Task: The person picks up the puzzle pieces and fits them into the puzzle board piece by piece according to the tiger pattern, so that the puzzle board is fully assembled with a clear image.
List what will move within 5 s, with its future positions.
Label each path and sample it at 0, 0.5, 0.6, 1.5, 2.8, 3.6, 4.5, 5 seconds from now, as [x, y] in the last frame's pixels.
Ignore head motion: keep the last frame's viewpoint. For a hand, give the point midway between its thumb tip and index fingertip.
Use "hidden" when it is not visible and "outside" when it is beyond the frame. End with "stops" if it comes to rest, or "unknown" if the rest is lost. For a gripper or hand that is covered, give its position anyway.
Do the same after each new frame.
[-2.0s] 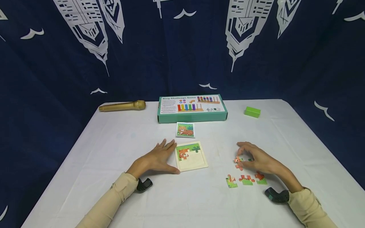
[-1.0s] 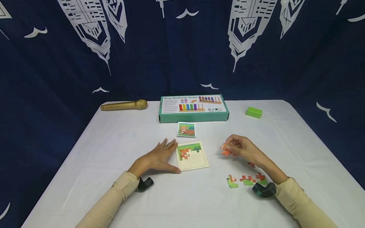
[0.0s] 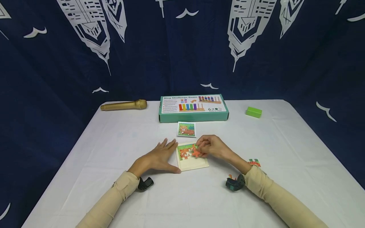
orange and teal puzzle piece: [254, 163] [254, 163] [254, 163] [254, 163] [254, 163] [254, 163] [251, 156] [246, 150]
right hand: [202, 148] [198, 152] [197, 152] [196, 152] [216, 148] [258, 160] [260, 157] [252, 150]

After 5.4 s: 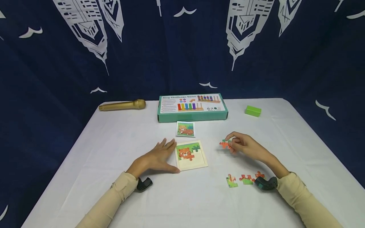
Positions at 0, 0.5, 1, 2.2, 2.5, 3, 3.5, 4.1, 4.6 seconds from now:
orange and teal puzzle piece: [226, 144] [210, 143] [200, 151] [198, 153] stops
right hand: [232, 143] [216, 142] [207, 148] [203, 153] [203, 153] [203, 155] [209, 151] [232, 171] [236, 183]

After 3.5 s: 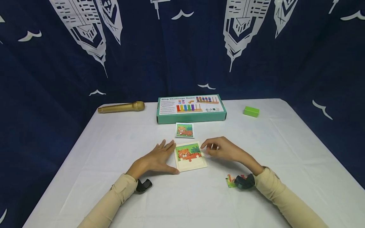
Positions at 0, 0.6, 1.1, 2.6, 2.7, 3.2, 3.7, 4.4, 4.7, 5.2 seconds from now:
green corner puzzle piece with tiger paw: [230, 182] [230, 182] [231, 182] [200, 159] [198, 157] [188, 159] [185, 162] stops
right hand: [208, 151] [231, 171] [235, 183] [206, 161] [203, 159] [194, 160] [191, 164] stops

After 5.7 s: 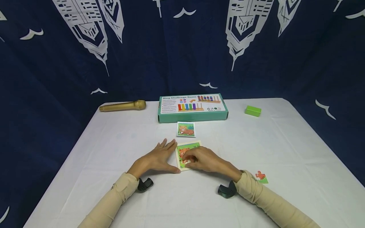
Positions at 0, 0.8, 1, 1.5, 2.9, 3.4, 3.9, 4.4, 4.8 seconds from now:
orange and green edge puzzle piece: [247, 180] [247, 180] [247, 180] [247, 180] [246, 179] [228, 164] [206, 156] [196, 158] [193, 160]
right hand: [189, 164] [192, 162] [200, 159] [234, 159] [254, 179] [236, 164] [213, 156] [203, 158] [200, 161]

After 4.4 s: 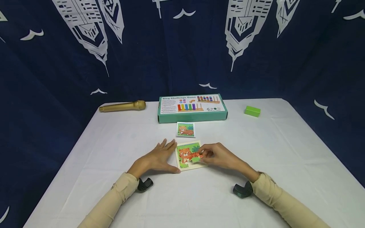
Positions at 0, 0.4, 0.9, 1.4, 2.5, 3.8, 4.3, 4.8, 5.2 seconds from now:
orange and green corner puzzle piece: [262, 177] [262, 177] [262, 177] [262, 177] [262, 177] [262, 177] [262, 177] [260, 174] [251, 166]
right hand: [203, 158] [199, 161] [198, 162] [197, 162] [200, 165] [261, 179] [266, 177] [266, 176] [257, 168]

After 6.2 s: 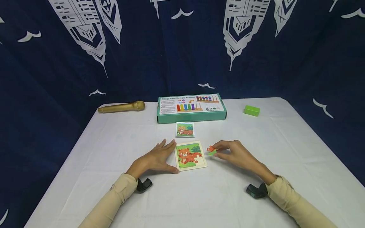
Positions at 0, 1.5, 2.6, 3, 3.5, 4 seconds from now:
orange and green corner puzzle piece: [212, 151] [200, 160] [199, 161] [199, 161] [199, 161] hidden
right hand: [217, 153] [204, 160] stops

